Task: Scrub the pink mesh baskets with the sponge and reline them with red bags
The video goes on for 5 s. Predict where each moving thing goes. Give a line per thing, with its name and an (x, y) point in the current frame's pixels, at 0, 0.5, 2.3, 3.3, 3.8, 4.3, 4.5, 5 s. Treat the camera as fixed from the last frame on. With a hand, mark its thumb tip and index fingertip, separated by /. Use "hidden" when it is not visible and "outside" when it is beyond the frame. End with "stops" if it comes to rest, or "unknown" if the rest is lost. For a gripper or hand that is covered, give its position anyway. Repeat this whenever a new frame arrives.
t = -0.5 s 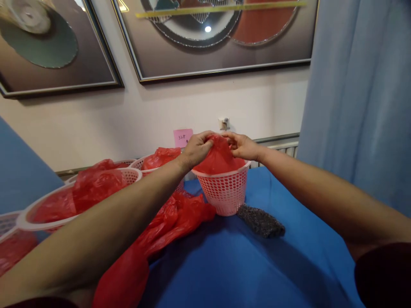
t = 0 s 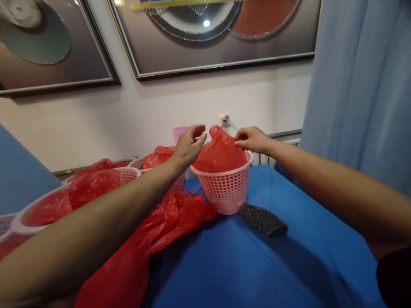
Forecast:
pink mesh basket: (224, 185) (224, 185) (230, 179) (226, 177) (226, 179) (229, 177) stops
red plastic liner bag: (220, 154) (225, 158) (227, 158) (226, 157) (229, 158) (227, 154) (224, 157) (228, 158)
left hand: (205, 137)/(209, 135) (219, 165)/(219, 161) (211, 169)/(211, 171) unknown
right hand: (234, 147)/(235, 145) (238, 155)/(236, 156) (248, 163)/(245, 165) (229, 176)/(219, 168) (246, 170)/(239, 165) (242, 168)/(236, 164) (240, 170)/(237, 164) (242, 172)/(243, 161)

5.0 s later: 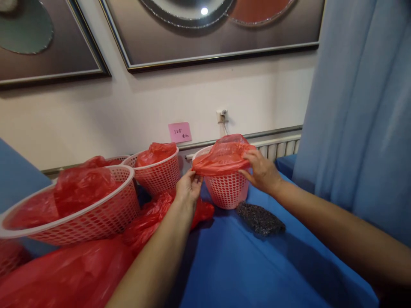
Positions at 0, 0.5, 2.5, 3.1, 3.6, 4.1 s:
pink mesh basket: (225, 180) (225, 179) (239, 175) (239, 175) (238, 174) (243, 175)
red plastic liner bag: (224, 157) (224, 156) (237, 153) (239, 152) (239, 151) (244, 154)
right hand: (239, 171)/(240, 160) (238, 177)/(239, 182) (267, 161)/(258, 157) (241, 170)/(240, 173) (238, 169)/(232, 161) (270, 161)/(264, 158)

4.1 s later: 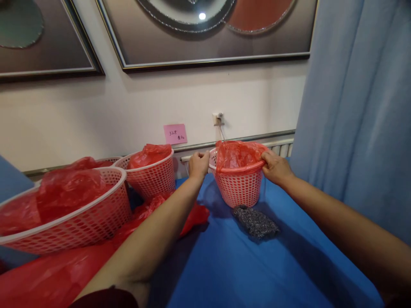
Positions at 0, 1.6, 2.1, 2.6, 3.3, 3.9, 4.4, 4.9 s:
left hand: (209, 155)/(209, 159) (217, 165)/(216, 167) (215, 157)/(211, 159) (217, 154)/(214, 157) (212, 158)/(208, 161) (211, 159)/(207, 161) (202, 160)/(201, 161) (204, 162)/(206, 164)
right hand: (265, 164)/(259, 162) (237, 168)/(238, 165) (241, 164)/(239, 160) (234, 171)/(238, 168) (238, 172)/(240, 169) (241, 171)/(243, 168) stops

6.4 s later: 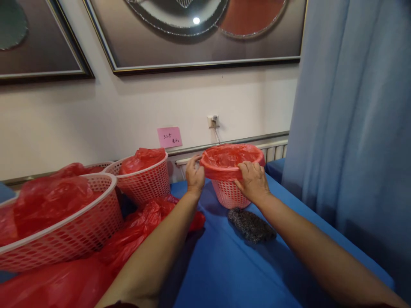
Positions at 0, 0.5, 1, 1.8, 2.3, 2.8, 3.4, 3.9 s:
left hand: (204, 164)/(202, 159) (239, 165)/(233, 174) (210, 162)/(203, 165) (214, 164)/(218, 164) (211, 163)/(212, 152) (211, 170)/(208, 171) (205, 171)/(210, 170) (203, 172)/(209, 158)
right hand: (236, 178)/(238, 167) (239, 173)/(237, 165) (247, 172)/(250, 170) (246, 178)/(245, 179) (230, 172)/(232, 168) (232, 174)/(235, 161) (234, 176)/(237, 160) (236, 184)/(238, 189)

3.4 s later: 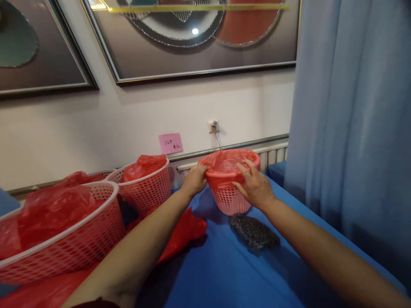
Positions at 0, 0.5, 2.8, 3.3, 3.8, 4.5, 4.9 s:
pink mesh basket: (231, 183) (232, 182) (229, 182) (228, 182) (229, 182) (258, 161) (251, 163)
red plastic liner bag: (230, 165) (231, 166) (228, 164) (227, 163) (227, 166) (256, 147) (249, 149)
left hand: (206, 177)/(212, 176) (205, 177)/(210, 164) (211, 187)/(201, 180) (209, 177)/(214, 176) (220, 205)/(221, 195) (230, 243)/(237, 240) (230, 244)/(236, 241)
right hand: (235, 181)/(238, 166) (238, 190)/(240, 194) (225, 180)/(223, 172) (227, 180)/(226, 176) (247, 173)/(245, 168) (272, 155)/(271, 153) (259, 155)/(261, 151)

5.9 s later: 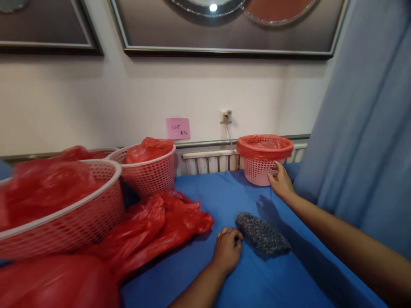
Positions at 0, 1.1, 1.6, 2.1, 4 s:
right hand: (268, 174)/(274, 162) outside outside outside (210, 262)/(206, 241)

